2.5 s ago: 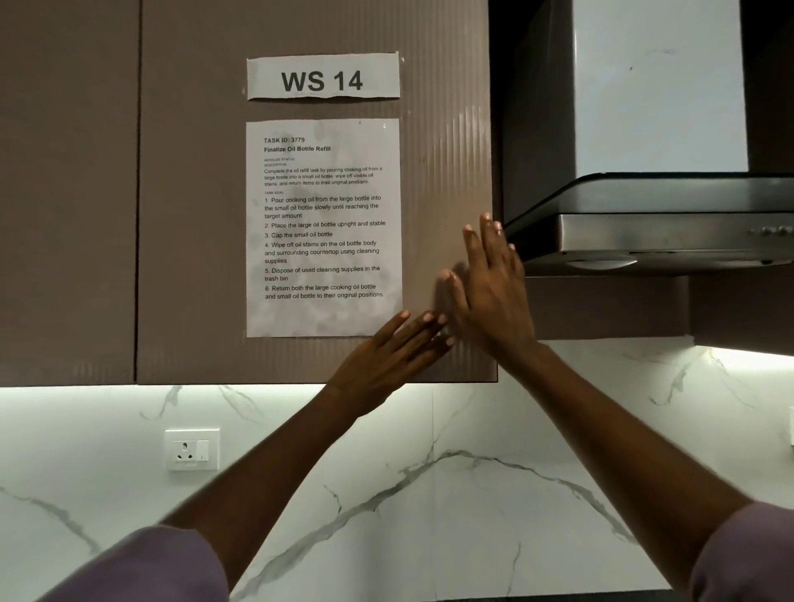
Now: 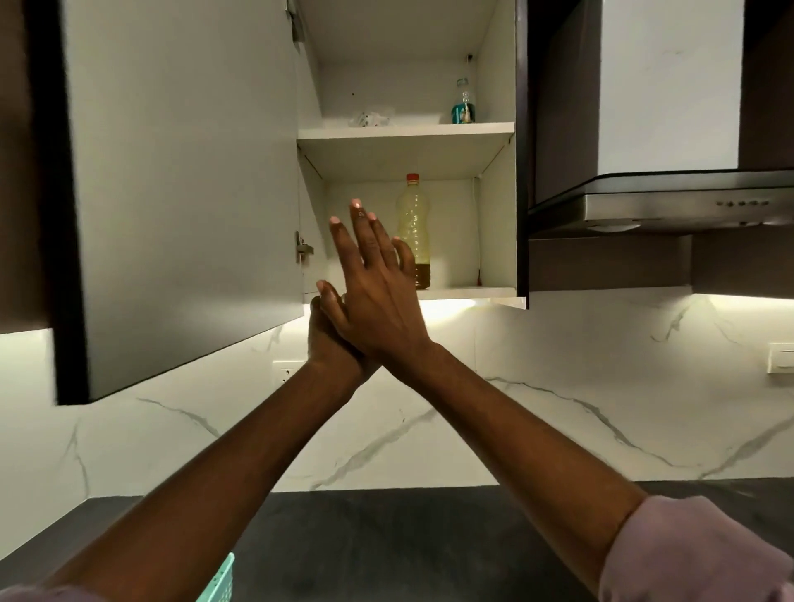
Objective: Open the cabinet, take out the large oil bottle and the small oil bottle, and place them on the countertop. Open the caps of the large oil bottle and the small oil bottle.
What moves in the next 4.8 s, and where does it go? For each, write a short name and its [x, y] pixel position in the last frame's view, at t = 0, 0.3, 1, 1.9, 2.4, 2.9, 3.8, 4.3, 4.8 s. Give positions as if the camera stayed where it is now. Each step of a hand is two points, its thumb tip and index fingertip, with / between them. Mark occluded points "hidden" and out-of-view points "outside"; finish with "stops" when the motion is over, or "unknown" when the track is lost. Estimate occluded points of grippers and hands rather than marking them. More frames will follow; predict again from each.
large clear plastic oil bottle: [414, 236] [414, 236] [414, 236] [415, 232] [430, 312] [421, 493] [409, 534] [411, 533] [415, 542]
small glass oil bottle: hidden [377, 268] [371, 269] [382, 257] [387, 349] [367, 537] [349, 584] [352, 571] [355, 555]
red bottle cap: [413, 179] [413, 179] [413, 179] [421, 158] [422, 301] [423, 441] [414, 492] [412, 485] [418, 481]
black spout lid: hidden [378, 242] [371, 239] [380, 225] [385, 315] [368, 519] [345, 571] [349, 557] [353, 541]
right hand: [318, 280]/[339, 218] [387, 262]/[405, 224] [399, 214]/[429, 211] [408, 205]/[414, 206] [427, 296]/[439, 283] [405, 498]/[430, 466] [392, 542]/[422, 506] [411, 484]/[420, 466] [417, 486]/[412, 471]

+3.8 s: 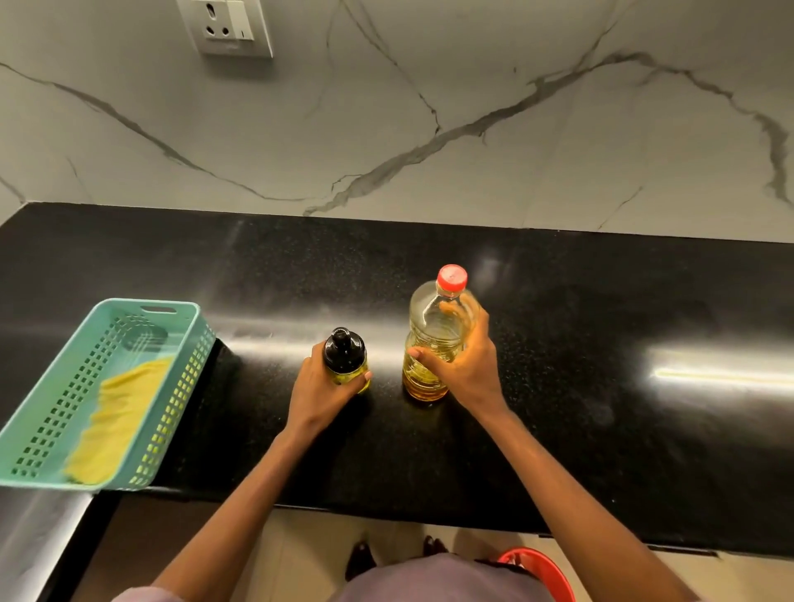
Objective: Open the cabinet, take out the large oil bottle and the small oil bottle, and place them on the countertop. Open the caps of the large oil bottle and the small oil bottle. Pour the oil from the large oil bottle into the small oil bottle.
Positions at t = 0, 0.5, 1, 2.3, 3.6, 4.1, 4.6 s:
red bottle cap: [452, 278] [454, 279] [466, 271] [463, 417] stops
black spout lid: [342, 343] [344, 344] [345, 346] [342, 341] [283, 407] [288, 391] [288, 391]
left hand: [370, 378]/[340, 347] [424, 331]/[385, 289] [462, 305]/[437, 278] [354, 336]/[324, 321] [229, 405]/[241, 409] [332, 377]/[299, 346] [370, 367]/[339, 335]
right hand: [408, 346]/[458, 289] [452, 279]/[471, 240] [461, 279]/[454, 249] [403, 429]/[408, 410] [273, 422]/[289, 376] [401, 409]/[440, 387] [402, 336]/[451, 293]

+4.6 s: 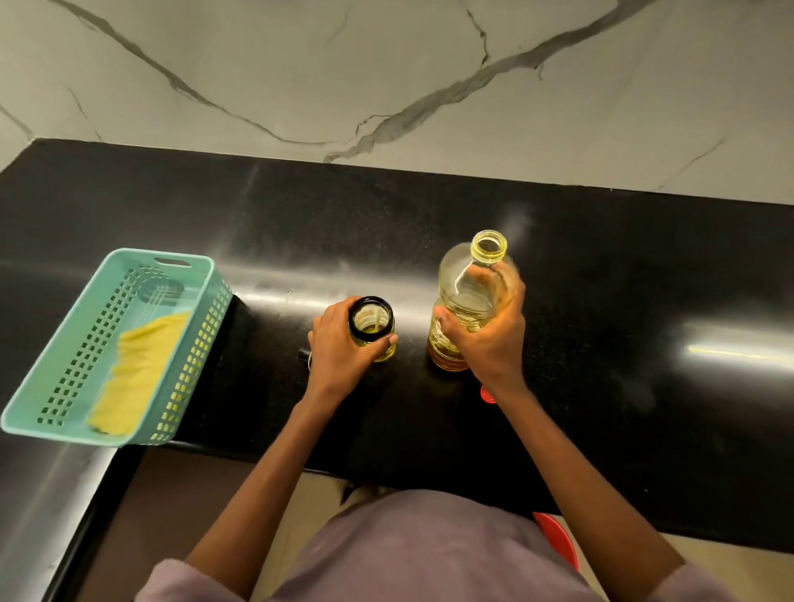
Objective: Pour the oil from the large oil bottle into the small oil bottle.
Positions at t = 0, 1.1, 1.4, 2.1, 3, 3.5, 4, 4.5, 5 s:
large clear plastic oil bottle: [466, 305] [494, 302] [497, 292] [495, 283] [495, 279] [495, 279] [493, 280] [493, 280] [488, 284]
right hand: [434, 307]/[491, 260] [456, 337]/[438, 269] [461, 333]/[436, 263] [467, 320]/[434, 257] [467, 312]/[433, 253] [466, 312]/[433, 254] [466, 312]/[432, 256] [466, 316]/[432, 256] [459, 321]/[432, 254]

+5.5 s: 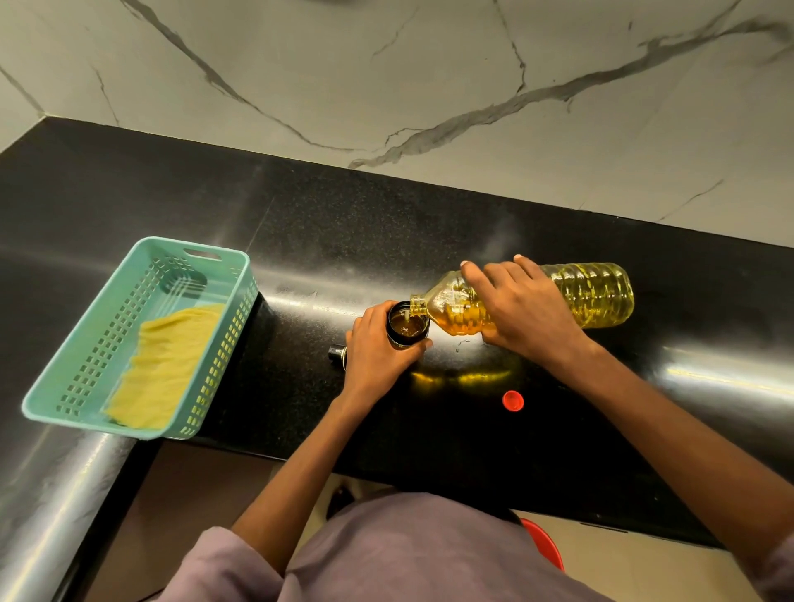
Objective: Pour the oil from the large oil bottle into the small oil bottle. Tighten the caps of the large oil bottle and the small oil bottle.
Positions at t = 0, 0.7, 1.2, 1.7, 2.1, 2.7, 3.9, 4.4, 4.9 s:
large clear plastic oil bottle: [525, 299] [527, 297] [505, 308] [515, 308] [520, 319] [527, 319] [521, 317] stops
red bottle cap: [512, 401] [512, 401] [512, 401] [512, 401] [512, 401] hidden [559, 257] [559, 261] [567, 259]
left hand: [431, 340]/[401, 305] [430, 340]/[401, 304] [431, 341]/[401, 305] [430, 340]/[400, 305] [436, 341]/[397, 307] [510, 309]/[468, 257] [561, 278]/[542, 248] [559, 286]/[542, 252] [561, 289]/[544, 253]
right hand: [489, 328]/[473, 264] [494, 327]/[470, 265] [469, 334]/[477, 255] [486, 310]/[543, 251] [502, 333]/[558, 275] [509, 391]/[507, 380] [543, 268]/[551, 225] [533, 277]/[557, 229] [549, 253]/[564, 226]

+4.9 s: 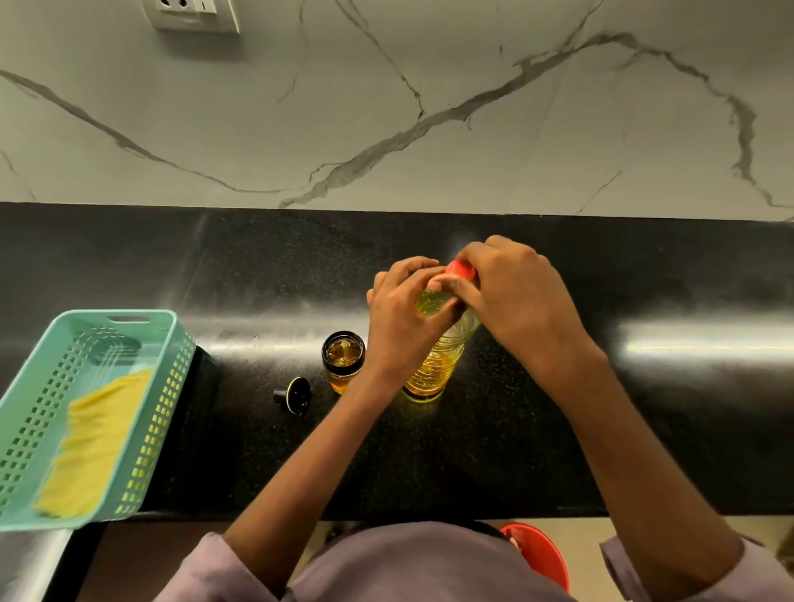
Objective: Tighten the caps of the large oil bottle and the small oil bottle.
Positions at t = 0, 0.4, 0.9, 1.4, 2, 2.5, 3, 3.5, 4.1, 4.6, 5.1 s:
large clear plastic oil bottle: [438, 335] [438, 336] [438, 335] [439, 335] [456, 326] stops
small glass oil bottle: [345, 361] [345, 361] [345, 361] [345, 361] [345, 361] [345, 361] [345, 361] [347, 368] [348, 368] [346, 369] [358, 349]
black spout lid: [295, 396] [295, 396] [295, 396] [295, 396] [299, 391] [292, 360] [347, 331] [342, 352] [339, 355] [335, 363] [349, 340]
left hand: [466, 298]/[447, 267] [464, 297]/[447, 268] [464, 294]/[446, 267] [459, 301]/[444, 265] [301, 382]/[282, 375] [274, 375]/[271, 359] [330, 356]/[320, 321] [363, 370]/[340, 334] [362, 369]/[339, 334] [360, 371]/[343, 341] [179, 379]/[166, 363]
right hand: [440, 268]/[455, 240] [437, 270]/[455, 240] [442, 277]/[459, 231] [435, 273]/[471, 243] [317, 351]/[334, 341] [330, 335]/[319, 315] [346, 334]/[328, 312] [350, 355]/[322, 334] [344, 356]/[328, 337] [330, 340]/[338, 332] [184, 361]/[197, 345]

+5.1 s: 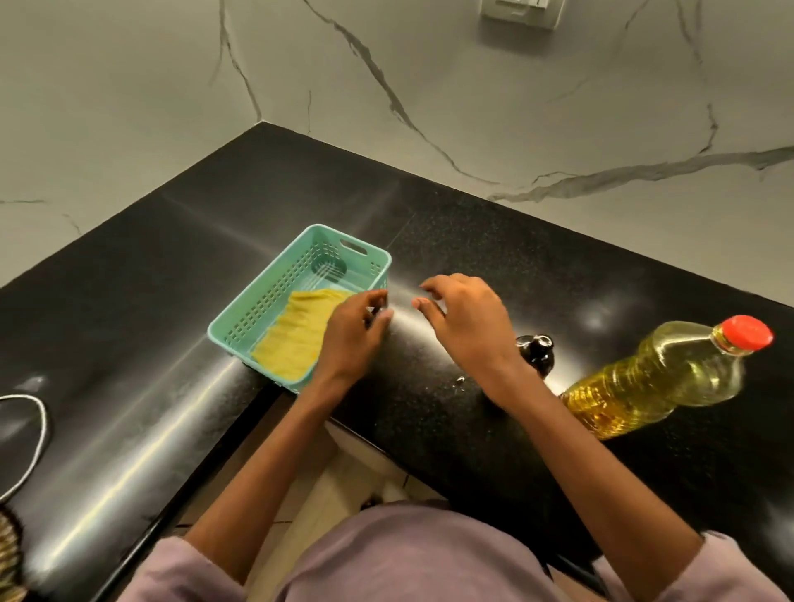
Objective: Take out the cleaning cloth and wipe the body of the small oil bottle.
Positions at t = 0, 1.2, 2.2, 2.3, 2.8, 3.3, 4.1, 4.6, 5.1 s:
yellow cleaning cloth: [295, 334] [312, 330] [312, 327] [315, 327] [310, 331] [309, 333] [309, 326] [306, 330] [287, 320]
left hand: [392, 311]/[385, 293] [306, 304]/[307, 298] [291, 303]/[292, 303] [290, 302]/[290, 302] [288, 300]/[294, 301] [304, 292]/[297, 292] [270, 290]/[280, 296] [260, 276]/[274, 287] [236, 243]/[249, 253]
right hand: [415, 299]/[424, 290] [307, 288]/[308, 291] [336, 279]/[328, 281] [345, 277]/[335, 280] [307, 286]/[311, 296] [306, 282]/[306, 290] [357, 277]/[350, 274] [299, 296]/[302, 272] [285, 296]/[286, 280]

